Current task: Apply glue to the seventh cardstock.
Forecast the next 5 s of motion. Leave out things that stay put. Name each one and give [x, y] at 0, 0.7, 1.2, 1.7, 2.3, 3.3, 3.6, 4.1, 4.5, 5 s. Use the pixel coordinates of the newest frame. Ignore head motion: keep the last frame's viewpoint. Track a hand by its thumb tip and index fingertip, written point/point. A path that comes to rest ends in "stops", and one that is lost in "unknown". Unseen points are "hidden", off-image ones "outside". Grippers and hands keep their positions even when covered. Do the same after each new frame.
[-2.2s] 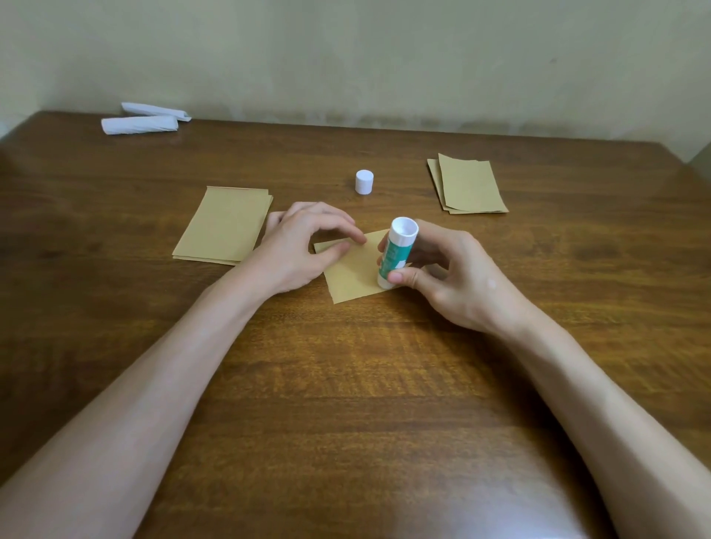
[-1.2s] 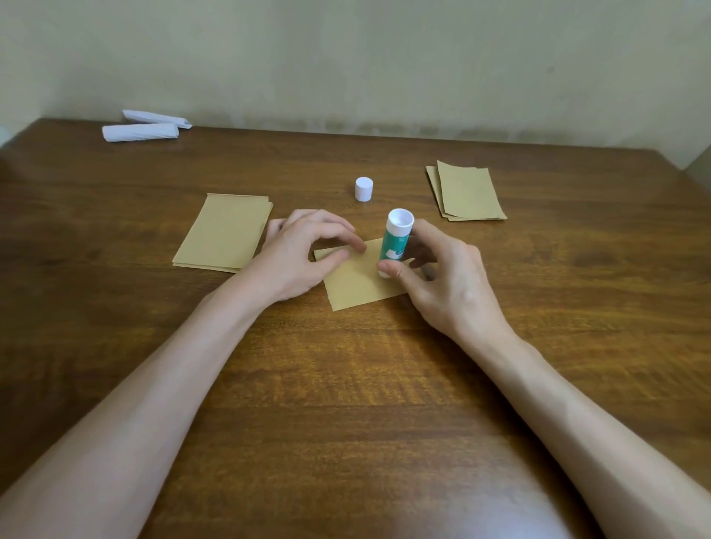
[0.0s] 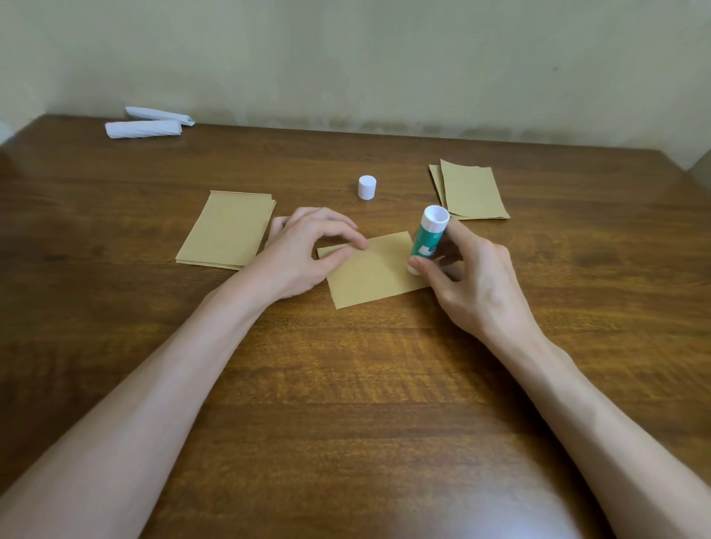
green and white glue stick: [428, 239] [450, 221] [442, 219] [402, 242] [414, 243] [452, 221] [400, 244] [394, 248] [409, 244] [425, 240]
right hand: [414, 259]/[426, 242] [431, 232]/[445, 215] [424, 225]/[438, 203] [393, 264]/[397, 232] [403, 264]/[412, 236] [439, 224]/[442, 210] [386, 259]/[393, 223] [384, 265]/[388, 233] [395, 260]/[411, 237] [413, 253]/[430, 234]

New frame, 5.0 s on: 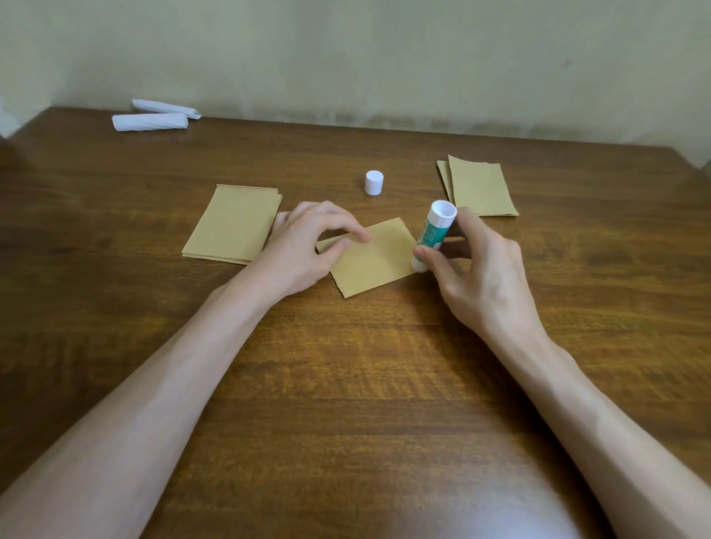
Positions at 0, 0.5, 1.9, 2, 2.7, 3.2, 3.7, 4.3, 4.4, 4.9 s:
green and white glue stick: [433, 236] [439, 233] [458, 223] [464, 218] [450, 230] [450, 217] [417, 242] [420, 240] [421, 239] [434, 223]
tan cardstock sheet: [373, 256] [373, 256] [384, 253] [387, 254] [410, 297] [414, 293] stops
left hand: [350, 237]/[371, 238] [350, 238]/[370, 237] [341, 213]/[352, 206] [327, 205]/[346, 201] [387, 287]/[384, 257] [392, 293]/[386, 254] stops
right hand: [420, 249]/[438, 230] [426, 244]/[442, 220] [440, 229]/[460, 207] [449, 223]/[465, 204] [444, 239]/[437, 215] [436, 225]/[454, 194] [403, 254]/[416, 230] [414, 252]/[424, 234] [415, 252]/[427, 232] [426, 233]/[439, 214]

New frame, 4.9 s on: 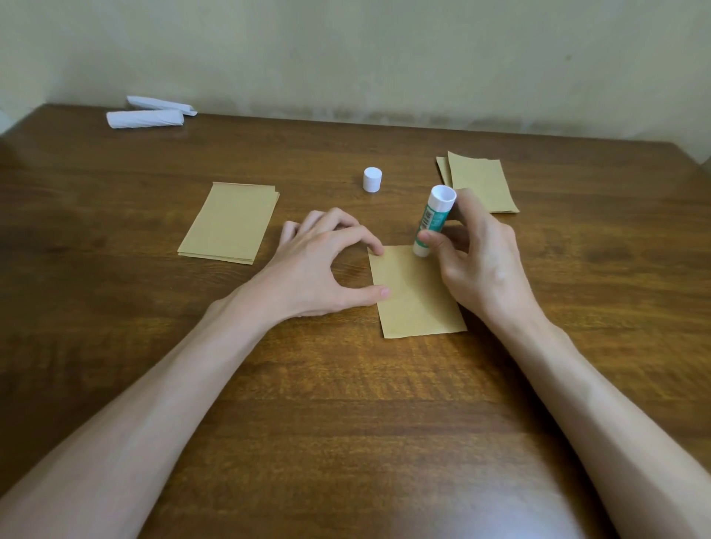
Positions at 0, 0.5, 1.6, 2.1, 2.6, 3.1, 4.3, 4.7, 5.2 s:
green and white glue stick: [433, 220] [441, 201] [383, 231] [379, 217] [401, 230] [405, 210] [455, 209] [453, 209] [406, 227]
tan cardstock sheet: [413, 290] [413, 289] [413, 289] [413, 289] [413, 288] [411, 284] [386, 284] [392, 254] [379, 247]
left hand: [392, 290]/[383, 252] [391, 290]/[383, 243] [388, 286]/[375, 210] [388, 287]/[354, 194] [389, 288]/[366, 202] [388, 289]/[374, 224] [343, 267]/[380, 213] [370, 265]/[381, 212] [354, 266]/[368, 209]
right hand: [425, 230]/[438, 212] [431, 206]/[445, 190] [374, 246]/[381, 219] [371, 230]/[379, 207] [388, 246]/[400, 221] [395, 219]/[411, 197] [440, 209]/[458, 188] [439, 213]/[454, 193] [393, 240]/[400, 216]

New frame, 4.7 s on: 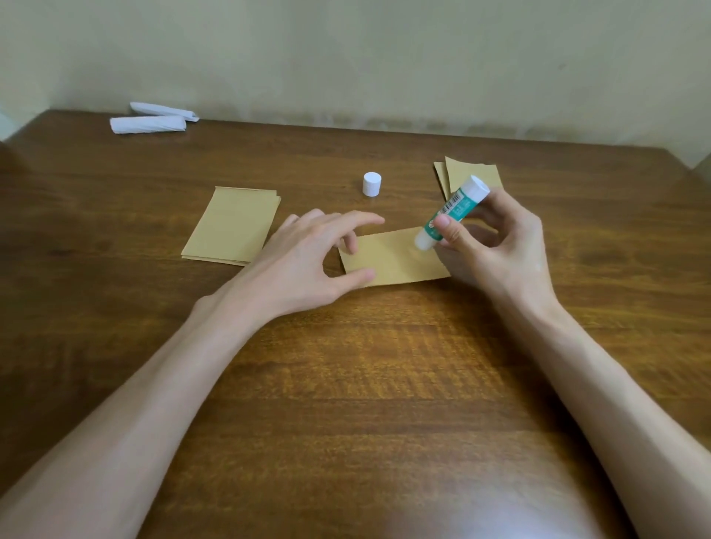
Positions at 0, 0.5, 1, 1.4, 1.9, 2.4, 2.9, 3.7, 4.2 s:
green and white glue stick: [451, 212] [405, 230] [380, 239] [381, 239] [419, 236] [437, 234] [442, 210] [409, 223] [453, 192]
tan cardstock sheet: [392, 257] [379, 250] [381, 251] [381, 251] [380, 250] [379, 248] [378, 254] stops
left hand: [371, 268]/[381, 216] [354, 268]/[368, 213] [360, 267]/[368, 206] [357, 270]/[358, 205] [356, 271]/[358, 207] [356, 271]/[358, 207] [359, 279]/[361, 209] [360, 283]/[363, 220] [361, 283]/[365, 218]
right hand: [437, 216]/[452, 197] [393, 242]/[399, 219] [372, 253]/[375, 225] [379, 255]/[377, 232] [418, 251]/[414, 229] [434, 251]/[431, 228] [434, 217]/[441, 196] [400, 239]/[407, 216] [438, 201]/[453, 181]

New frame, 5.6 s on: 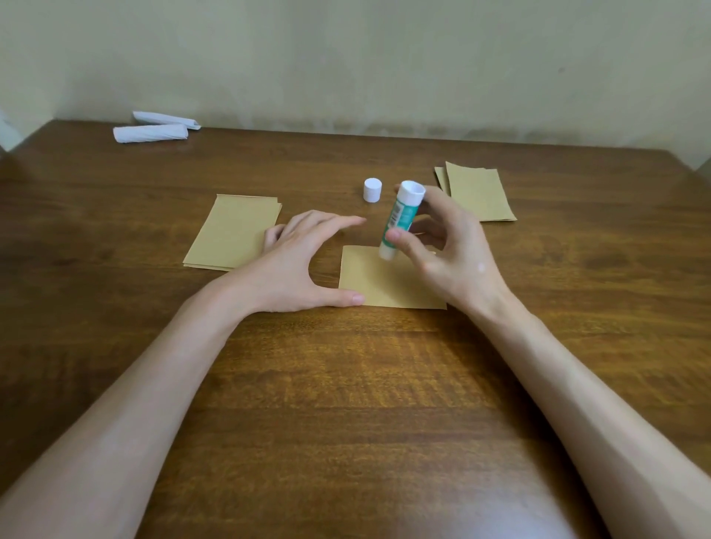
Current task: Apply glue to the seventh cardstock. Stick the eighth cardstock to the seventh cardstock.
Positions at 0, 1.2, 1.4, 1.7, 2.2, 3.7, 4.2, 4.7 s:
green and white glue stick: [401, 219] [442, 198] [446, 197] [409, 186] [391, 180] stops
tan cardstock sheet: [390, 277] [400, 280] stops
tan cardstock sheet: [232, 231] [232, 231] [232, 231] [232, 231] [232, 231] [269, 266] [360, 162] [428, 194]
left hand: [363, 297]/[367, 217] [369, 287]/[364, 291] [333, 207]/[333, 238] [319, 205]/[316, 219] [271, 220]/[240, 180] [266, 216]/[246, 209] [261, 144]/[262, 148] [347, 236]/[352, 234]
right hand: [390, 227]/[399, 196] [446, 200]/[443, 197] [455, 184]/[434, 201] [401, 188]/[413, 182] [377, 188]/[399, 166] [402, 211]/[409, 202] [416, 194]/[401, 212] [409, 225]/[398, 220]

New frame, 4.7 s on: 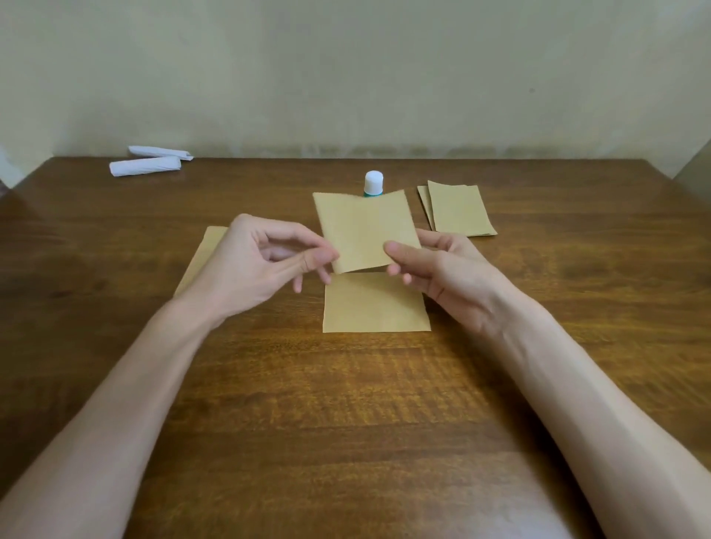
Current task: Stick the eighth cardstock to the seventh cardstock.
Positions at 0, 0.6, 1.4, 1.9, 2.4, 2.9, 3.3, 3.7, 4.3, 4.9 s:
tan cardstock sheet: [368, 231] [382, 276] [373, 292] [366, 285] [367, 280] [349, 253] [364, 247] [363, 268] [331, 268] [357, 271]
left hand: [326, 260]/[332, 257] [335, 266]/[335, 257] [338, 278]/[331, 275] [333, 253]/[331, 260] [328, 260]/[326, 260] [312, 251]/[323, 252] [322, 245]/[324, 249] [321, 242]/[328, 245] [324, 234]/[316, 227] [335, 252]/[325, 230]
right hand: [387, 246]/[378, 241] [395, 251]/[396, 250] [382, 264]/[387, 268] [380, 258]/[382, 265] [384, 252]/[382, 253] [396, 257]/[394, 248] [404, 246]/[400, 248] [397, 256]/[398, 239] [368, 272]/[367, 249] [394, 250]/[397, 243]

